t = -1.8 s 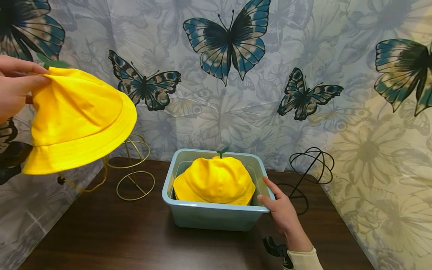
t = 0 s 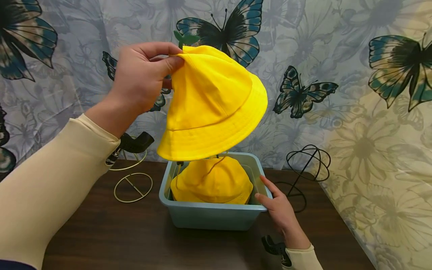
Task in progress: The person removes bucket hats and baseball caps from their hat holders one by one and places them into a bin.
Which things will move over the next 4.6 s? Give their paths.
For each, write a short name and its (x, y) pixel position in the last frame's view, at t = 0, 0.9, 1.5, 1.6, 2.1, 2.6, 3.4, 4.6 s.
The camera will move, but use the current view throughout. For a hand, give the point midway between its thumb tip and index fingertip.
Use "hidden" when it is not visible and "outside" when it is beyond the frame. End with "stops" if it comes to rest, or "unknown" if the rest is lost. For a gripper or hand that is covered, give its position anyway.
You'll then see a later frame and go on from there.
yellow bucket hat with green sprout: (212, 103) (221, 150) (215, 169) (214, 170) (211, 171) (213, 173) (213, 176) (214, 179)
left hand: (188, 56) (216, 112) (220, 135) (220, 137) (217, 140) (218, 146) (211, 151) unknown

